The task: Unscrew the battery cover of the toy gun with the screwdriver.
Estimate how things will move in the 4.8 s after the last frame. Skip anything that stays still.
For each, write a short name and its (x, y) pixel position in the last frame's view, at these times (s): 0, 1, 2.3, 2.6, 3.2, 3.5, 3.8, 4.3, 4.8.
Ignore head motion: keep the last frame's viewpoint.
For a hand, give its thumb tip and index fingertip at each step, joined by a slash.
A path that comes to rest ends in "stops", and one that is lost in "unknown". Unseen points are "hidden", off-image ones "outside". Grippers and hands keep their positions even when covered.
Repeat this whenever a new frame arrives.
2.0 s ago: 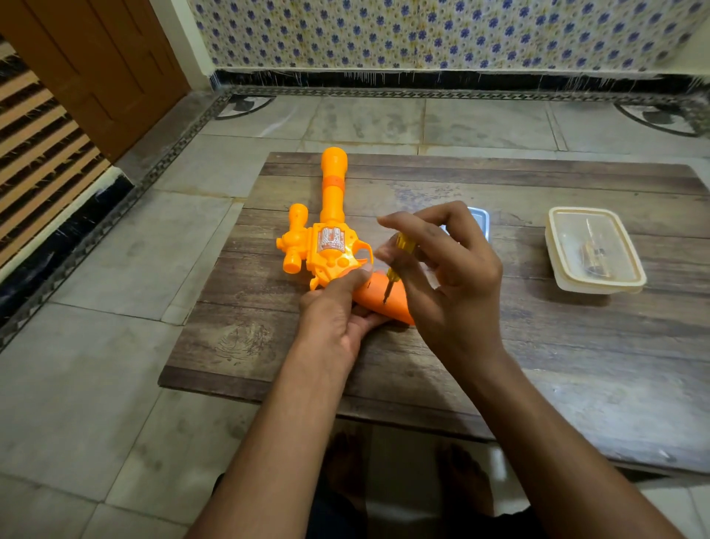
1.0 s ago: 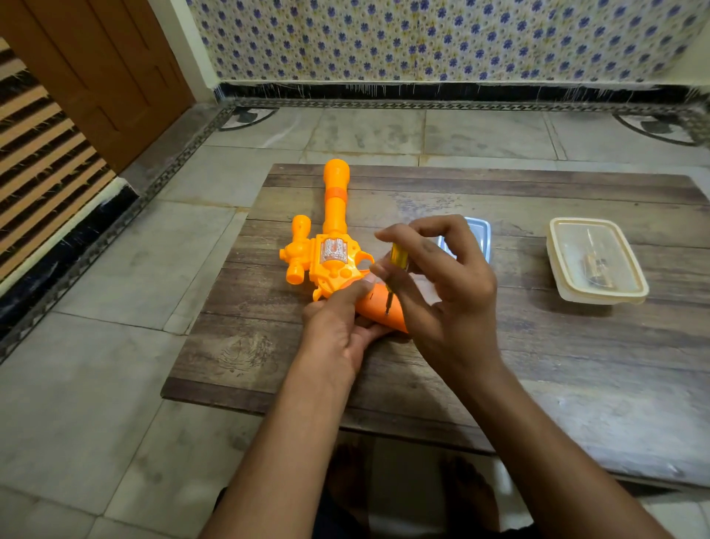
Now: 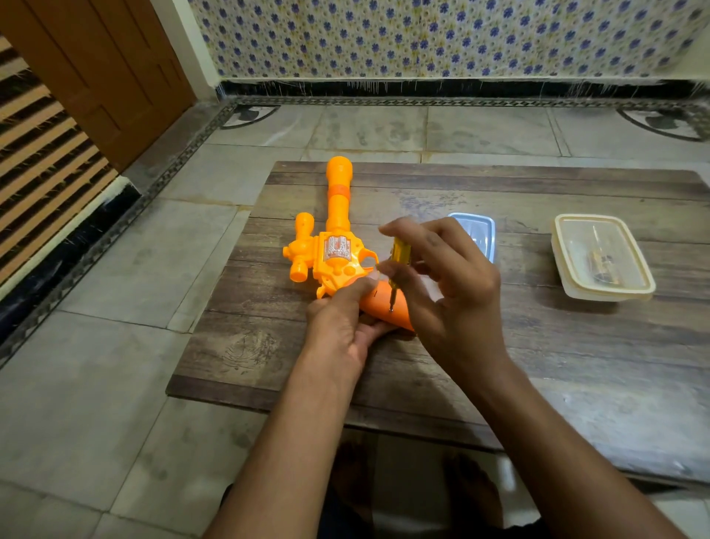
orange toy gun: (338, 253) (335, 250) (334, 250) (333, 250) (333, 251) (333, 251) (331, 249) (308, 248) (304, 248)
yellow screwdriver: (399, 262) (410, 256) (403, 257) (405, 256) (406, 256) (414, 251) (418, 246) (399, 239) (387, 235)
orange battery cover: (390, 302) (394, 301) (390, 300) (391, 301) (392, 300) (393, 301) (392, 300) (359, 302) (357, 303)
tiny metal screw: hidden hidden hidden hidden (386, 307) (386, 307) (383, 305) (353, 309) (346, 309)
left hand: (382, 280)/(368, 272) (379, 278)/(366, 267) (377, 278)/(363, 270) (376, 276)/(361, 270) (377, 274)/(358, 270) (377, 274)/(362, 269) (375, 275)/(361, 268) (345, 274)/(331, 264) (339, 275)/(327, 267)
right hand: (395, 254)/(393, 224) (399, 251)/(404, 216) (398, 255)/(401, 205) (405, 248)/(410, 201) (407, 250)/(413, 205) (414, 249)/(419, 204) (416, 246)/(425, 208) (399, 251)/(380, 244) (387, 277)/(384, 270)

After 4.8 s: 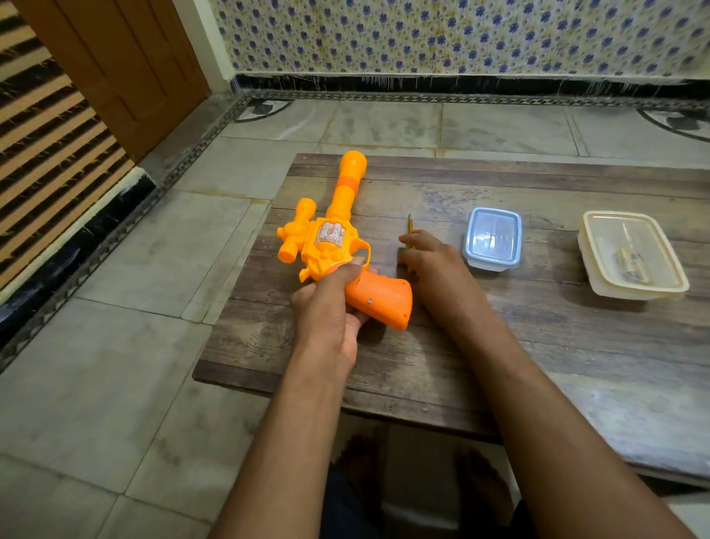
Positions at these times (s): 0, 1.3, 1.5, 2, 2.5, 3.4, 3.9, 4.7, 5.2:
orange toy gun: (331, 239) (430, 209) (431, 207) (380, 204) (373, 219) (365, 224) (360, 223) stops
yellow screwdriver: (410, 229) hidden hidden (417, 243) stops
orange battery cover: (382, 295) hidden hidden hidden (402, 287) (412, 283) stops
left hand: (365, 266)/(353, 258) (456, 248)/(422, 231) (456, 242)/(419, 224) (386, 225)/(382, 230) (386, 242)/(386, 247) (383, 251)/(387, 252) (377, 252)/(382, 251) stops
right hand: (409, 270)/(406, 264) (428, 281)/(411, 267) (428, 276)/(408, 262) (456, 291)/(433, 273) (475, 322)/(490, 334) (479, 339)/(505, 338) (464, 315)/(509, 336) (480, 335)/(499, 336) (476, 310)/(501, 324)

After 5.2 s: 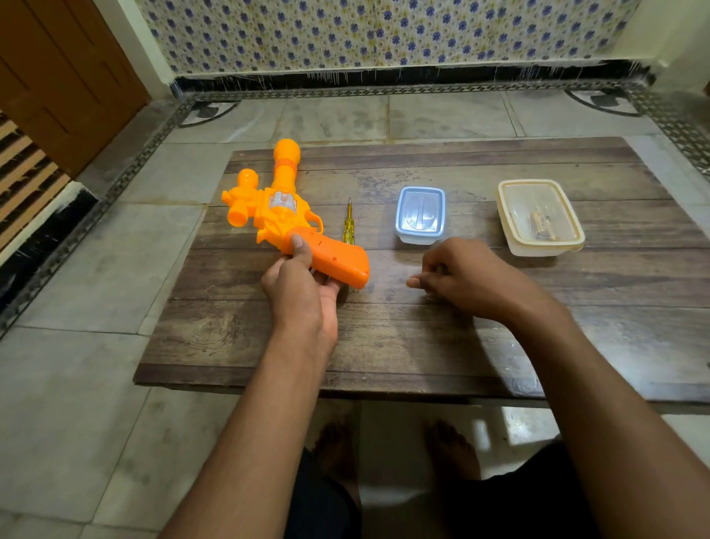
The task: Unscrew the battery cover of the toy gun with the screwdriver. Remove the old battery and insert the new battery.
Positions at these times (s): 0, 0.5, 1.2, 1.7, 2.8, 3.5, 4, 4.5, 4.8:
orange toy gun: (284, 210) (286, 213) (285, 216) (283, 215) (288, 216) (278, 219) (262, 215) (269, 218) (275, 219)
orange battery cover: (341, 258) (345, 252) (320, 246) (337, 236) (442, 285) stops
AA battery: hidden hidden hidden hidden (349, 250) (338, 252) (318, 256) (325, 260) (333, 260)
AA battery: hidden hidden hidden hidden (346, 258) (335, 260) (315, 264) (322, 268) (330, 268)
left hand: (307, 235)/(308, 233) (318, 239)/(320, 237) (319, 232)/(322, 234) (318, 231)/(318, 237) (319, 231)/(311, 234) (308, 234)/(302, 235) (284, 230)/(286, 230) (297, 235)/(293, 234) (304, 238)/(300, 237)
right hand: (406, 280)/(429, 291) (371, 265)/(372, 246) (351, 276)/(337, 245) (347, 274)/(333, 262) (445, 289)/(447, 286) (404, 261)/(403, 255) (338, 270)/(345, 267) (377, 212)/(367, 198) (384, 201)/(371, 186)

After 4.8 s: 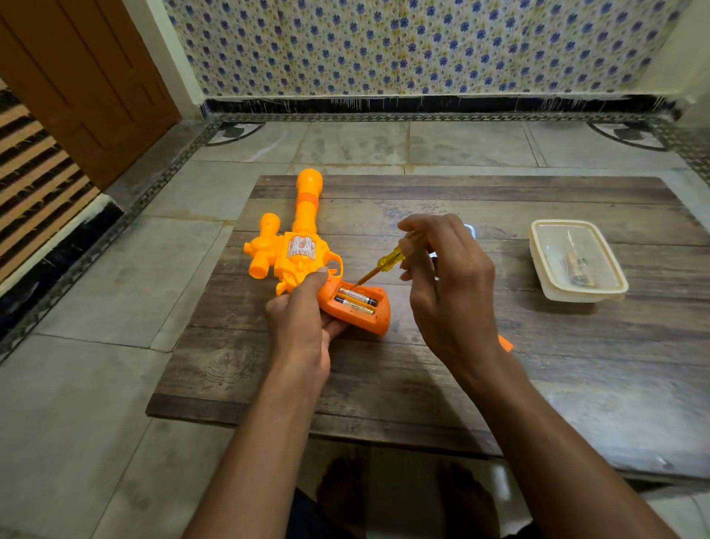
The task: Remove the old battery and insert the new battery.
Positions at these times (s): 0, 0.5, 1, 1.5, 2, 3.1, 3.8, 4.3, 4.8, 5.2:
orange toy gun: (302, 252) (302, 253) (305, 255) (300, 255) (315, 258) (307, 256) (298, 254) stops
yellow screwdriver: (387, 261) (373, 263) (359, 256) (349, 250) (334, 221) (366, 208) (372, 258) (367, 266) (375, 247) (378, 261)
AA battery: (358, 297) (357, 297) (357, 306) (348, 304) hidden (349, 299) hidden hidden (360, 250) (360, 250)
AA battery: (355, 306) (355, 305) (357, 313) (353, 311) (367, 321) (356, 314) (345, 313) stops
left hand: (330, 273)/(326, 272) (329, 272)/(326, 270) (332, 276)/(329, 273) (324, 275)/(325, 272) (341, 281)/(346, 280) (330, 279)/(330, 274) (318, 277)/(316, 272) (314, 278)/(309, 272) stops
right hand: (418, 242)/(405, 226) (388, 242)/(388, 231) (352, 236)/(362, 223) (346, 238)/(345, 219) (330, 219)/(328, 225) (357, 220)/(366, 225) (375, 264)/(370, 260) (367, 275)/(366, 271) (360, 250)/(358, 237) (373, 266)/(371, 249)

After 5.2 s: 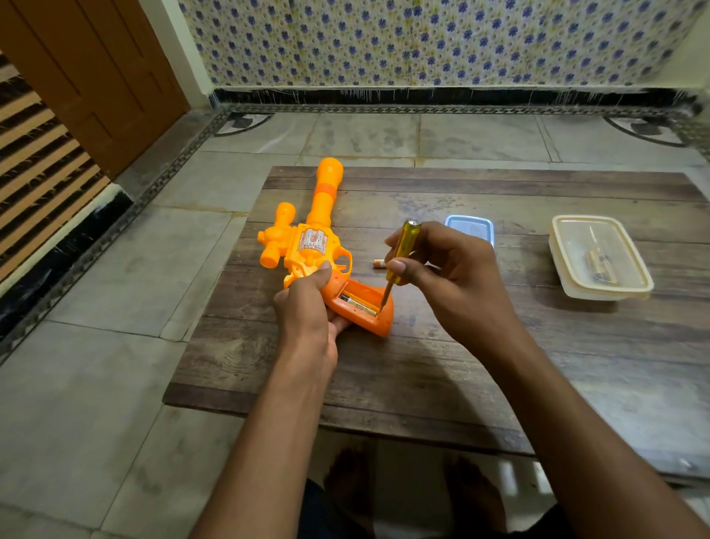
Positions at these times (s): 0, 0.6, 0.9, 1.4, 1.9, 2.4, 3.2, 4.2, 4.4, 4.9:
orange toy gun: (313, 246) (313, 246) (310, 246) (308, 247) (310, 247) (307, 247) (306, 239) (303, 237) (305, 237) (310, 224)
yellow screwdriver: (399, 255) (393, 258) (402, 260) (445, 225) (375, 284) (392, 259) (380, 228) (359, 212) (359, 211) (362, 207)
AA battery: (358, 304) (359, 305) (357, 302) (365, 299) (361, 297) (383, 273) stops
left hand: (331, 268)/(324, 263) (332, 267)/(325, 264) (329, 266)/(322, 264) (329, 269)/(323, 264) (332, 268)/(330, 264) (326, 268)/(321, 264) (326, 257)/(331, 269) (323, 257)/(325, 261) (323, 255)/(322, 259) (293, 241)/(326, 254)
right hand: (394, 260)/(392, 242) (391, 270)/(396, 243) (394, 278)/(410, 249) (439, 228)/(461, 206) (369, 295)/(374, 282) (388, 271)/(398, 274) (401, 248)/(386, 223) (373, 211)/(354, 209) (376, 205)/(351, 204) (355, 254)/(359, 279)

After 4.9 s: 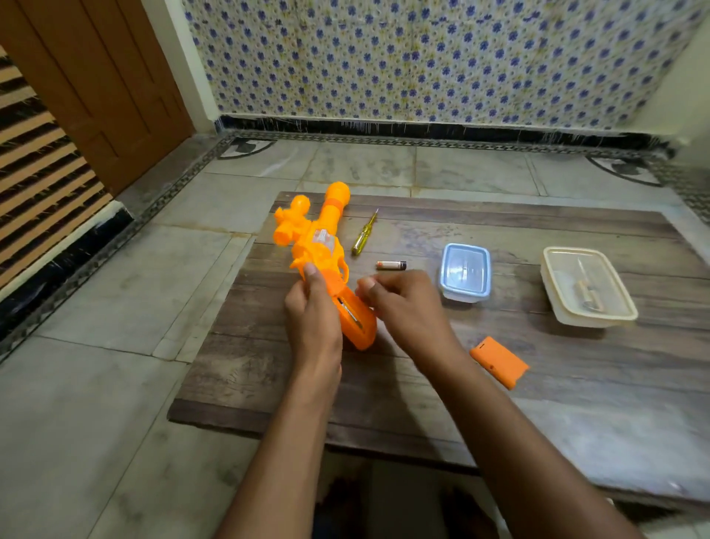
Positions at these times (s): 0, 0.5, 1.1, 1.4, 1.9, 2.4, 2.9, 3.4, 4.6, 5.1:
orange toy gun: (322, 248) (365, 231) (335, 225) (285, 263) (300, 280) (296, 283) (291, 291) (297, 291) stops
AA battery: (386, 295) (386, 295) (386, 295) (386, 295) (386, 295) (386, 285) (396, 278) (396, 278) hidden hidden
AA battery: (351, 312) (366, 297) (383, 278) (382, 291) (392, 273) (395, 271) (395, 271) (395, 271) hidden hidden
small container with blue lid: (465, 272) (465, 272) (465, 272) (465, 272) (465, 272) (465, 272) (465, 272) (463, 265) (449, 268) (447, 269)
left hand: (304, 263)/(335, 277) (389, 245)/(349, 236) (347, 238)/(329, 250) (293, 277)/(294, 278) (331, 297)/(320, 303) (334, 303)/(314, 316) (317, 302)/(293, 314) (390, 295)/(385, 282) (413, 259)/(445, 261) (416, 251)/(434, 257)
right hand: (363, 277)/(365, 301) (372, 301)/(357, 289) (394, 294)/(380, 288) (393, 296)/(388, 294) (401, 292)/(394, 281) (372, 311)/(369, 324) (369, 314)/(360, 318) (456, 296)/(447, 280) (460, 290)/(456, 271) (461, 281)/(452, 288)

